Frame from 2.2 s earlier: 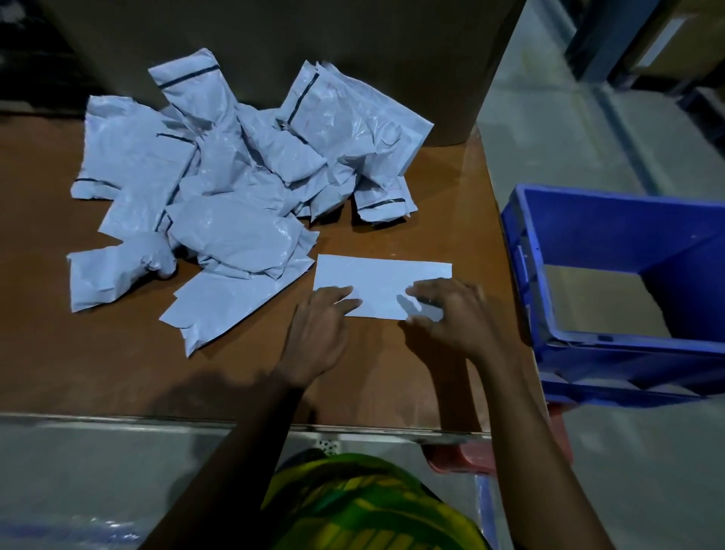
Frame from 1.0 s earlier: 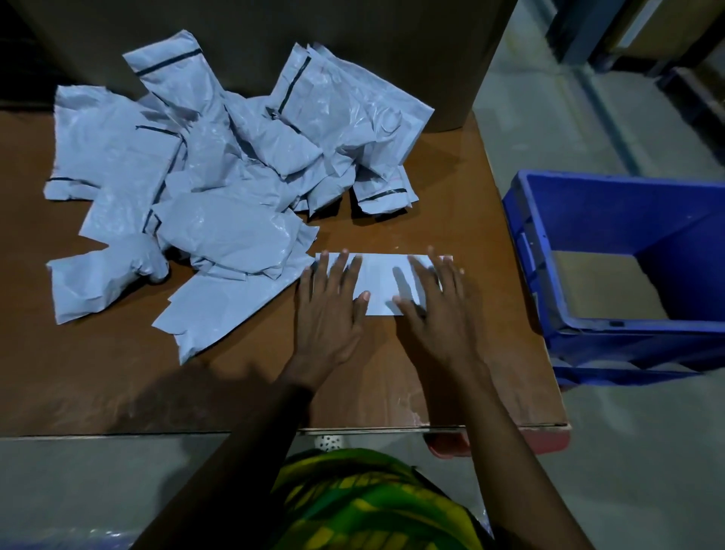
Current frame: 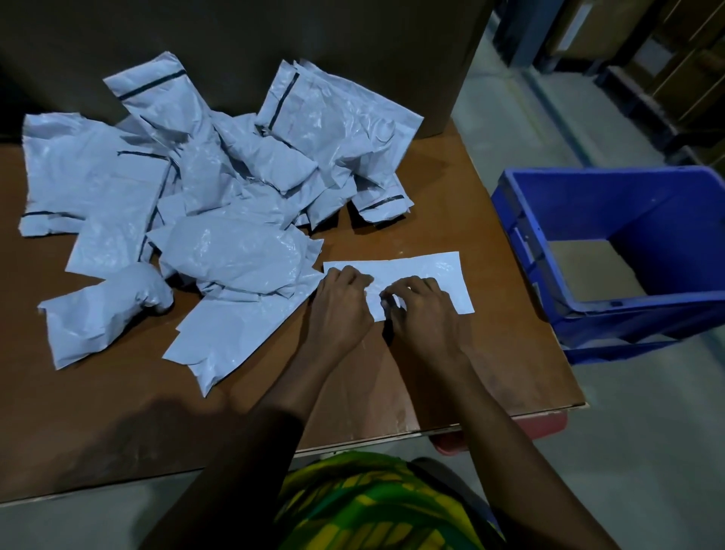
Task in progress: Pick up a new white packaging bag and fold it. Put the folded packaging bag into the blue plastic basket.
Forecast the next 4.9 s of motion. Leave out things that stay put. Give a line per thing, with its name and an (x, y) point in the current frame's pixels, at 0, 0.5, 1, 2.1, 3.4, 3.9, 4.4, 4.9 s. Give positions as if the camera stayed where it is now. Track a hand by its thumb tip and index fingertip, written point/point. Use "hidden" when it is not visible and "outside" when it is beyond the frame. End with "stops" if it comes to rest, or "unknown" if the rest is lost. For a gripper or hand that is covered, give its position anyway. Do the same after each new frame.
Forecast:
flat white packaging bag: (398, 288) (392, 289) (393, 288) (434, 270) (561, 250) (534, 267) (532, 272) hidden
left hand: (361, 292)/(365, 282) (375, 286)/(374, 263) (385, 294)/(379, 261) (384, 255)/(393, 248) (528, 224)/(535, 228) (509, 243)/(508, 243) (540, 218)/(543, 223) (452, 191)/(473, 177)
right hand: (389, 300)/(388, 298) (404, 286)/(409, 255) (401, 288)/(409, 254) (475, 276)/(476, 268) (591, 265)/(589, 266) (539, 274)/(536, 278) (565, 259)/(561, 255) (534, 200)/(526, 195)

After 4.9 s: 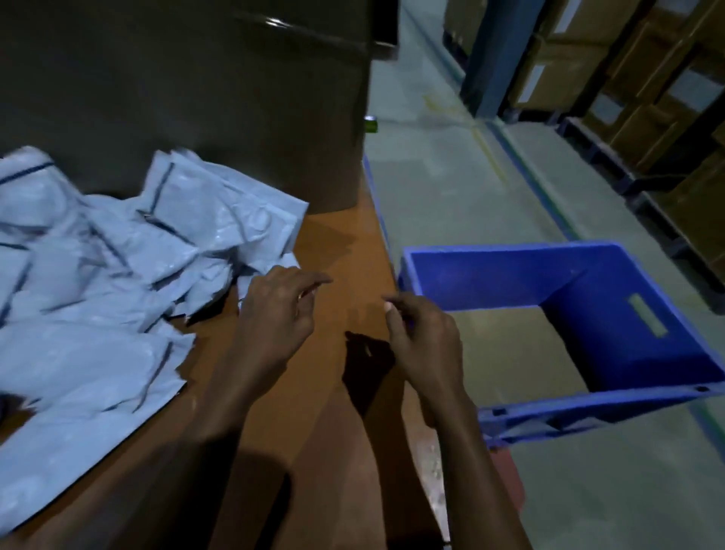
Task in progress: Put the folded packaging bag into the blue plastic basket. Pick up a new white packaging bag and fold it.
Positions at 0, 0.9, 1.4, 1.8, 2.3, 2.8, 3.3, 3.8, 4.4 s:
white packaging bag with black strip: (77, 363) (89, 347) (237, 328) (276, 373) (294, 377) (301, 364) (302, 366) stops
left hand: (307, 292)/(329, 278) (38, 396)/(62, 338) (149, 342)/(190, 334) (221, 392)/(239, 372) (269, 378)/(274, 343) (291, 366)/(292, 328) (291, 372)/(292, 335) (293, 379)/(294, 340) (257, 366)/(257, 333)
right hand: (390, 304)/(386, 296) (122, 358)/(133, 322) (289, 332)/(308, 290) (318, 362)/(325, 345) (303, 378)/(320, 346) (310, 361)/(333, 325) (310, 367)/(331, 332) (309, 371)/(332, 337) (273, 366)/(288, 333)

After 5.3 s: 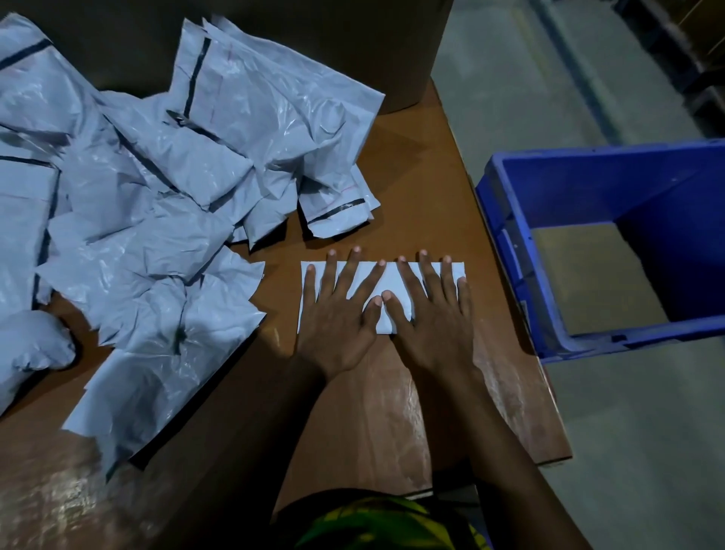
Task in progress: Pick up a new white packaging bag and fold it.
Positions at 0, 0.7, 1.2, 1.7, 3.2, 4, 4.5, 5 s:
white packaging bag with black strip: (383, 297) (389, 301) (391, 291) (390, 290) (387, 289) (389, 288) (397, 290) (401, 241)
left hand: (377, 296)/(377, 261) (356, 302)/(366, 253) (371, 330)/(364, 306) (375, 299)/(369, 258) (339, 287)/(329, 253) (382, 294)/(379, 255) (379, 299)/(362, 241) (358, 259)/(371, 241)
right hand: (393, 295)/(409, 260) (409, 295)/(408, 252) (421, 331)/(425, 307) (394, 295)/(407, 258) (380, 283)/(385, 244) (406, 285)/(411, 249) (400, 304)/(414, 239) (455, 248)/(443, 233)

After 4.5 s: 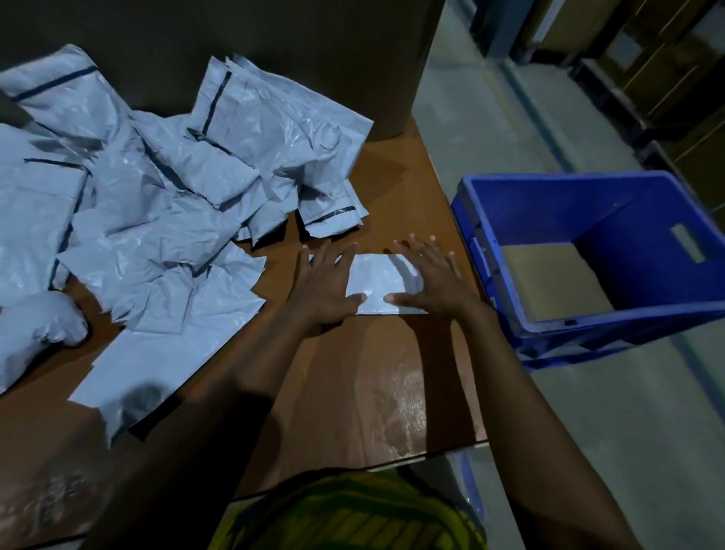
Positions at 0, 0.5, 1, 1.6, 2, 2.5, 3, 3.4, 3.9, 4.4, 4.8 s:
white packaging bag with black strip: (383, 284) (386, 234) (373, 283) stops
left hand: (367, 290)/(352, 241) (350, 247)/(361, 234) (371, 286)/(360, 251) (369, 293)/(364, 258) (367, 286)/(358, 255) (375, 289)/(369, 281) (332, 305)/(335, 297) (312, 302)/(328, 289) (353, 292)/(347, 254) (355, 294)/(353, 260) (356, 314)/(340, 270)
right hand: (385, 295)/(397, 241) (431, 241)/(421, 229) (384, 282)/(388, 256) (380, 282)/(385, 252) (400, 277)/(396, 262) (401, 284)/(404, 266) (397, 300)/(398, 287) (343, 287)/(348, 262) (377, 283)/(386, 253) (373, 282)/(382, 251) (410, 310)/(412, 298)

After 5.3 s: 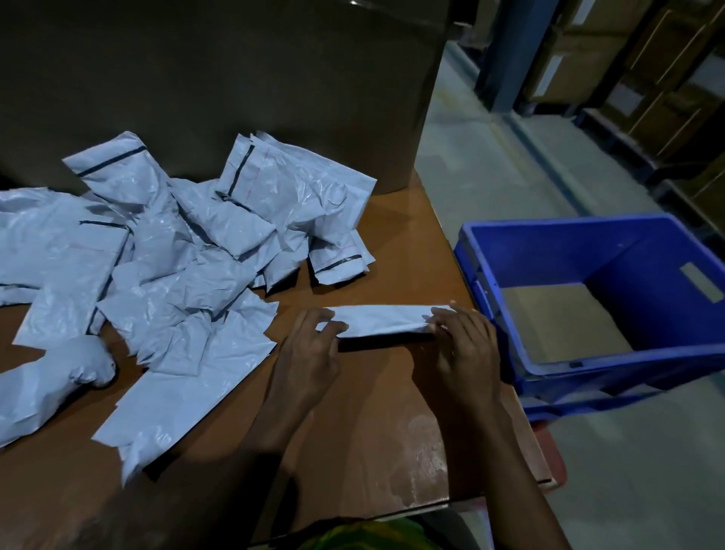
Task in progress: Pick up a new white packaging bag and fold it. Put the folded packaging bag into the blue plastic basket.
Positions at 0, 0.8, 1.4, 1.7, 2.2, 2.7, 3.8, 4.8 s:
white packaging bag with black strip: (385, 320) (556, 257) (509, 313) (495, 318) (493, 326) hidden hidden hidden
white packaging bag with black strip: (301, 212) (301, 212) (301, 212) (301, 212) (301, 212) (301, 212) (309, 227) (381, 326)
left hand: (328, 340)/(340, 325) (501, 218)/(518, 215) (490, 271)/(494, 273) (492, 278)/(498, 278) (489, 301)/(481, 297) (506, 247)/(511, 239) (277, 236)/(288, 215) (358, 331)/(357, 305)
right hand: (441, 326)/(434, 318) (612, 283)/(610, 280) (530, 321)/(535, 320) (506, 331)/(511, 333) (503, 336)/(500, 328) (543, 290)/(540, 285) (313, 211)/(324, 206) (429, 314)/(436, 300)

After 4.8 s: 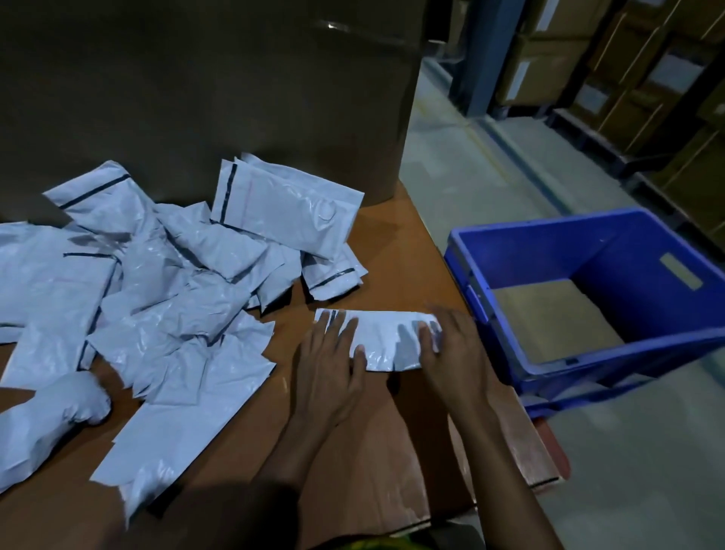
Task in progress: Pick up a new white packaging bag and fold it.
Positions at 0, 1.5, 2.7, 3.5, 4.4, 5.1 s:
left hand: (357, 345)/(354, 319) (373, 346)/(368, 313) (348, 354)/(338, 321) (399, 360)/(398, 337) (355, 368)/(367, 355) (372, 354)/(365, 318)
right hand: (426, 323)/(431, 308) (394, 347)/(411, 315) (401, 343)/(416, 312) (418, 340)/(419, 327) (393, 365)/(392, 357) (389, 350)/(396, 319)

